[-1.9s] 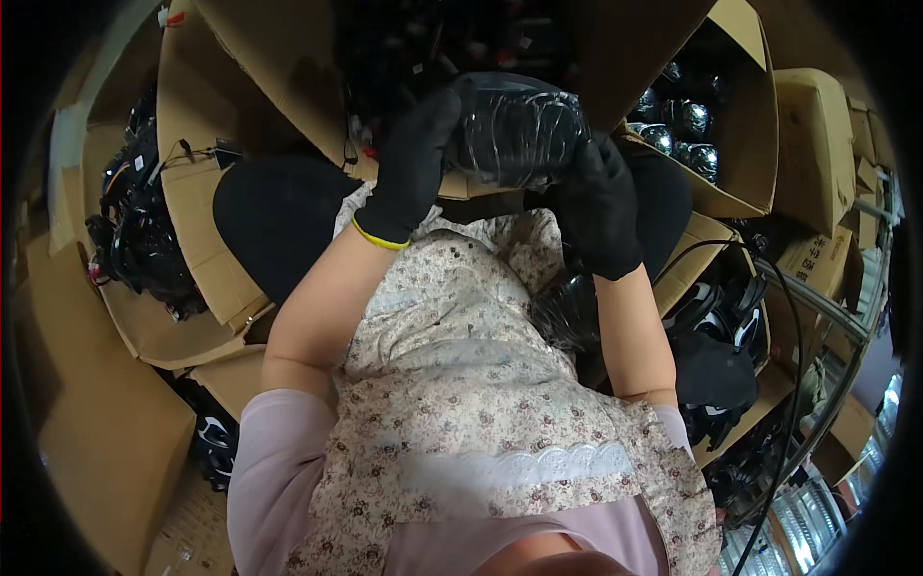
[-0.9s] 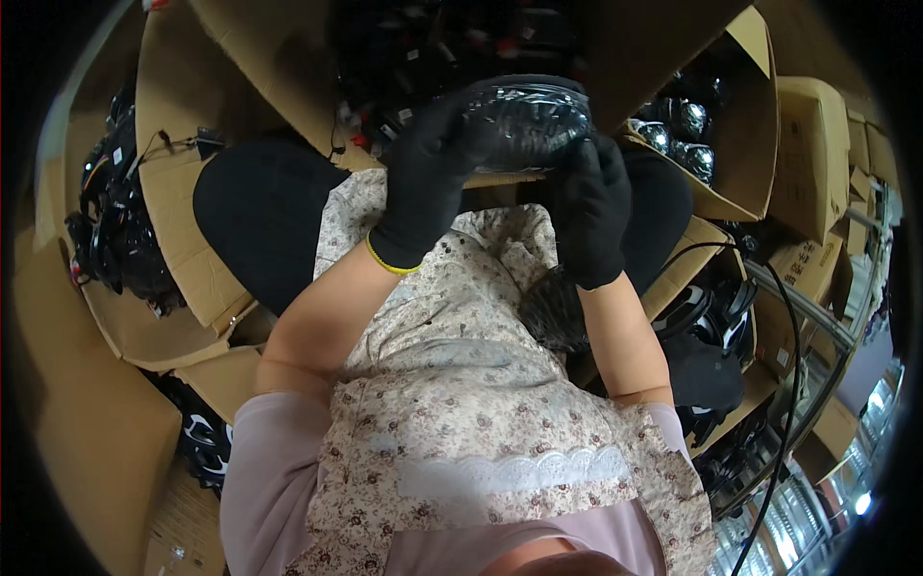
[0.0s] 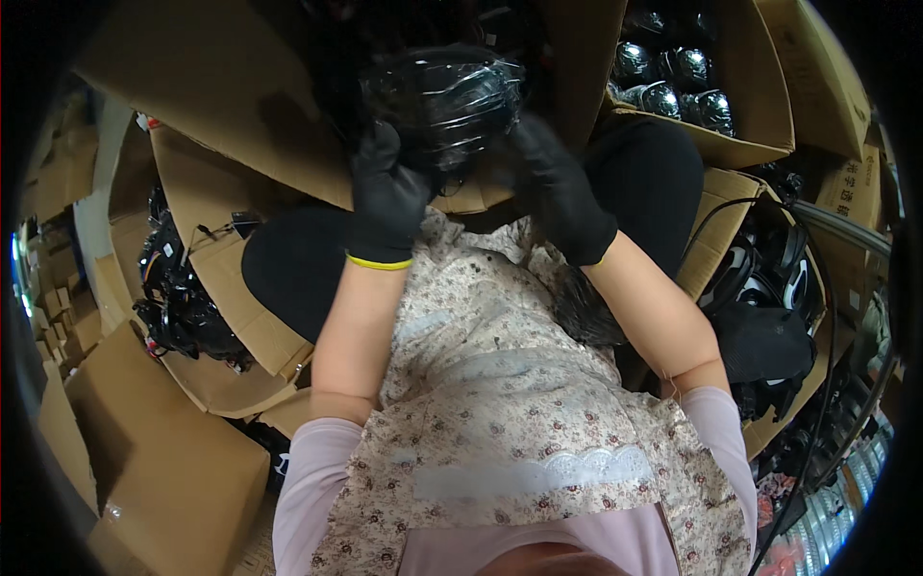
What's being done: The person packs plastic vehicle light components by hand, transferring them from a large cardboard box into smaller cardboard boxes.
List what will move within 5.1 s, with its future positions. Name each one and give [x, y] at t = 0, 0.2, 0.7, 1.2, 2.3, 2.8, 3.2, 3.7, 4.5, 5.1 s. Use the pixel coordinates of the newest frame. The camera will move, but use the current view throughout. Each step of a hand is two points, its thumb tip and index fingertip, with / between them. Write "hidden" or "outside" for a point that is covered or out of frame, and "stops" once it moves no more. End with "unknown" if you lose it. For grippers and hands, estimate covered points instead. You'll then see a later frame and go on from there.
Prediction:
black display unit with film-wrapped cover: [444, 104] [483, 112] [475, 147] [478, 157] [467, 160] [474, 158] [468, 167] [164, 143] [96, 354] hidden
left hand: [406, 125]/[424, 96] [439, 144]/[410, 105] [455, 149]/[452, 124] [455, 154]/[454, 129] [485, 187]/[469, 123] [477, 181]/[450, 122] [473, 178]/[466, 129] [137, 218]/[133, 172] [95, 372]/[77, 351] [455, 174]/[453, 161]
right hand: [518, 128]/[511, 103] [503, 127]/[510, 103] [497, 147]/[507, 114] [514, 141]/[509, 122] [481, 184]/[492, 113] [486, 175]/[490, 128] [488, 188]/[481, 157] [531, 146]/[549, 98] [539, 162]/[530, 138] [614, 306]/[630, 263]

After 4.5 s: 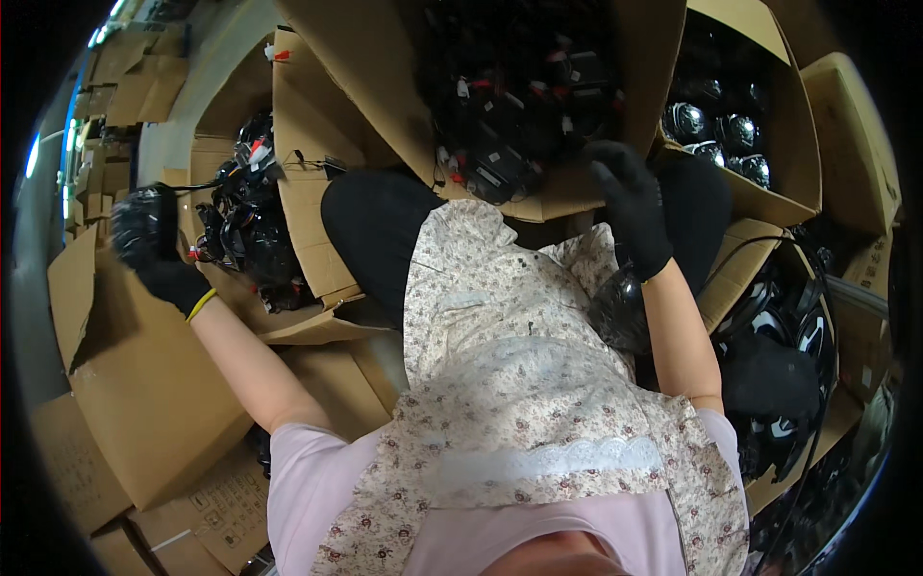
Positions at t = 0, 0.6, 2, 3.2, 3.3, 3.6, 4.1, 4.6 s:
film-wrapped clear plastic cover: hidden [629, 306] [626, 220] [623, 184] [609, 184] [567, 190] [573, 186] [561, 190]
black digital display unit with wires: hidden hidden [512, 119] [481, 102] [485, 106] [534, 152] [547, 163] [551, 176]
left hand: [138, 237]/[127, 215] [522, 176]/[521, 166] [523, 108]/[528, 101] [435, 108]/[461, 82] [444, 119]/[464, 87] [505, 156]/[517, 132] [504, 167]/[530, 144] [528, 197]/[535, 162]
right hand: [595, 169]/[590, 150] [641, 309]/[659, 266] [665, 255]/[664, 233] [678, 191]/[645, 161] [667, 192]/[634, 162] [629, 195]/[605, 176] [628, 192]/[607, 176] [620, 194]/[599, 180]

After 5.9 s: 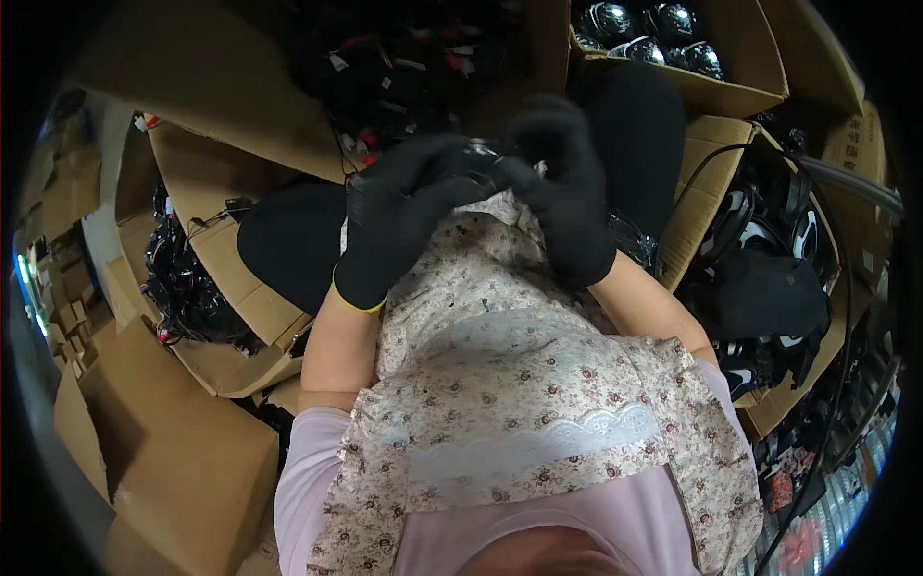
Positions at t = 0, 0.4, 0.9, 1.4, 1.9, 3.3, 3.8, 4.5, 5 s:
film-wrapped clear plastic cover: [476, 163] [479, 153] [472, 151] [464, 188] [451, 210] hidden hidden hidden hidden
black digital display unit with wires: [473, 158] [465, 149] [468, 144] [464, 175] [445, 196] hidden hidden hidden hidden
film-wrapped clear plastic cover: hidden hidden hidden hidden hidden [587, 252] [604, 196] [578, 135] [579, 96]
left hand: [455, 184]/[428, 118] [447, 165]/[421, 106] [441, 150]/[429, 118] [452, 178]/[441, 140] [438, 212]/[419, 175] [126, 247]/[103, 258] [328, 161]/[321, 150] [342, 67]/[349, 56] [322, 30]/[314, 13]
right hand: [499, 160]/[508, 128] [507, 148]/[507, 114] [492, 150]/[513, 106] [473, 199]/[485, 131] [461, 219]/[450, 153] [587, 279]/[611, 228] [628, 214]/[628, 190] [644, 138]/[608, 118] [640, 110]/[618, 83]

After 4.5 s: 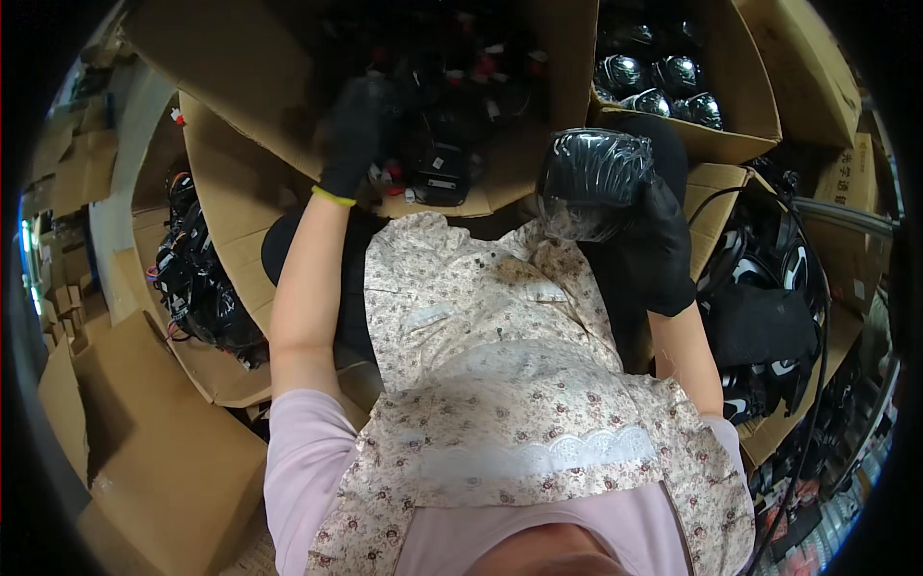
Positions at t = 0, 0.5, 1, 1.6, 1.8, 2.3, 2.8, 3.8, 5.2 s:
film-wrapped clear plastic cover: [594, 179] [595, 144] [610, 137] [589, 138] [503, 159] [468, 170] [472, 135] [439, 68] [413, 95]
black digital display unit with wires: hidden hidden hidden [415, 61] [417, 139] [444, 148] [414, 81] [421, 64] [409, 91]
left hand: [382, 97]/[389, 88] [363, 59]/[357, 41] outside [404, 68]/[412, 48] [411, 171]/[422, 164] [390, 175]/[404, 164] [375, 103]/[410, 85] [374, 77]/[400, 68] [419, 91]/[410, 78]
right hand: [650, 182]/[620, 164] [647, 158]/[629, 133] [666, 138]/[633, 116] [639, 134]/[608, 110] [571, 143]/[525, 126] [516, 170]/[488, 155] [522, 122]/[494, 106] [482, 48]/[464, 44] [450, 66]/[456, 46]

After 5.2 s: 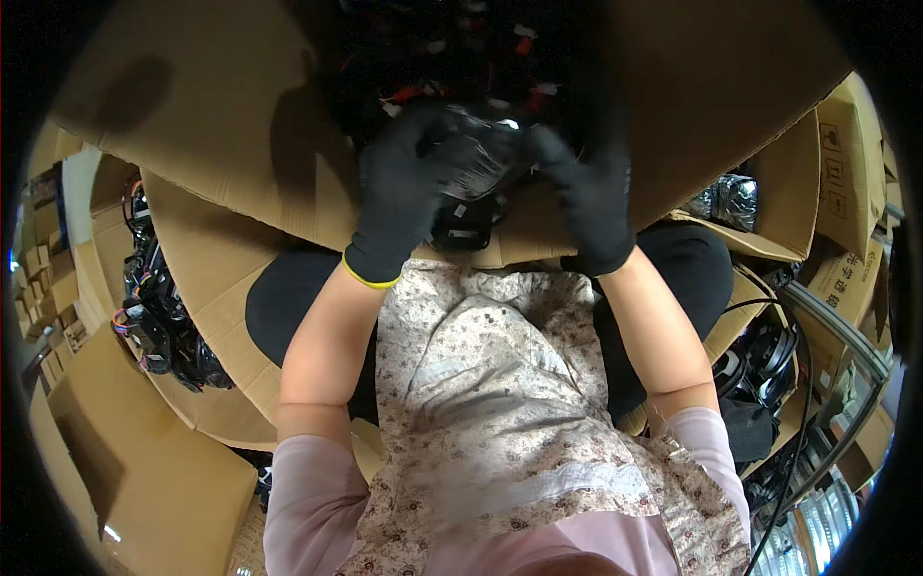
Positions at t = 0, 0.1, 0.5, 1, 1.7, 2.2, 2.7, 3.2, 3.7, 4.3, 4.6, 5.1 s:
film-wrapped clear plastic cover: [473, 151] [476, 121] [486, 149] [480, 127] [410, 183] [461, 345] [449, 306] [467, 294] [457, 332] [255, 214] [131, 359] [221, 363]
black digital display unit with wires: [469, 144] [471, 110] [478, 141] [478, 123] [414, 173] [462, 307] [451, 276] [461, 263] [459, 309] [249, 249] [138, 428] [198, 415]
black display unit with red and white connectors: hidden hidden hidden hidden hidden hidden hidden [541, 98] [554, 209] [533, 120] [526, 108] hidden
left hand: [485, 153]/[469, 117] [426, 121]/[440, 93] [484, 138]/[474, 94] [452, 137]/[423, 95] [383, 181]/[383, 140] [410, 343]/[408, 250] [431, 312]/[429, 254] [451, 302]/[446, 244] [447, 334]/[447, 288] [203, 289]/[206, 233] [127, 433]/[103, 368] [168, 431]/[135, 360]
right hand: [537, 131]/[546, 97] [548, 118]/[541, 92] [518, 146]/[514, 122] [515, 144]/[526, 102] [457, 103]/[449, 61] [483, 12]/[483, 8] [583, 67]/[561, 64] [645, 78]/[607, 83] [592, 199]/[593, 176] [546, 111]/[560, 83] [542, 112]/[554, 85] [455, 14]/outside

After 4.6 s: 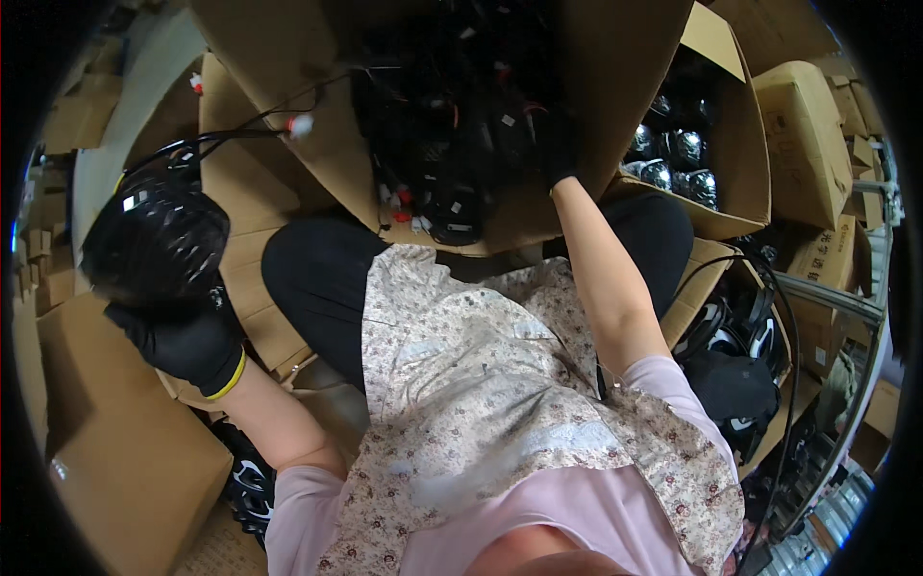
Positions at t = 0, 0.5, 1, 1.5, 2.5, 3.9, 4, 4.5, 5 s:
film-wrapped clear plastic cover: [156, 239] [235, 262] [249, 281] [244, 331] [91, 329] hidden hidden hidden hidden
black digital display unit with wires: [156, 239] [216, 251] [230, 279] [225, 320] [91, 330] [150, 288] stops
small clear plastic bag: hidden hidden [411, 175] [473, 98] hidden hidden hidden hidden hidden
tangled bunch of black display units: hidden hidden hidden hidden [467, 132] [441, 124] [434, 124] [440, 115] [466, 123]
left hand: [121, 304]/[126, 238] [163, 307]/[160, 238] [169, 285]/[187, 237] [153, 310]/[180, 250] [82, 368]/[70, 324] [404, 58]/[398, 51] [403, 60]/[397, 45] [346, 10]/outside [330, 54]/[332, 34]
right hand: [517, 128]/[526, 108] [451, 56]/[459, 35] [432, 134]/[423, 113] [465, 128]/[458, 109] [540, 97]/[539, 76] [440, 81]/[438, 67] [459, 84]/[455, 68] [518, 16]/outside [551, 58]/[550, 41]

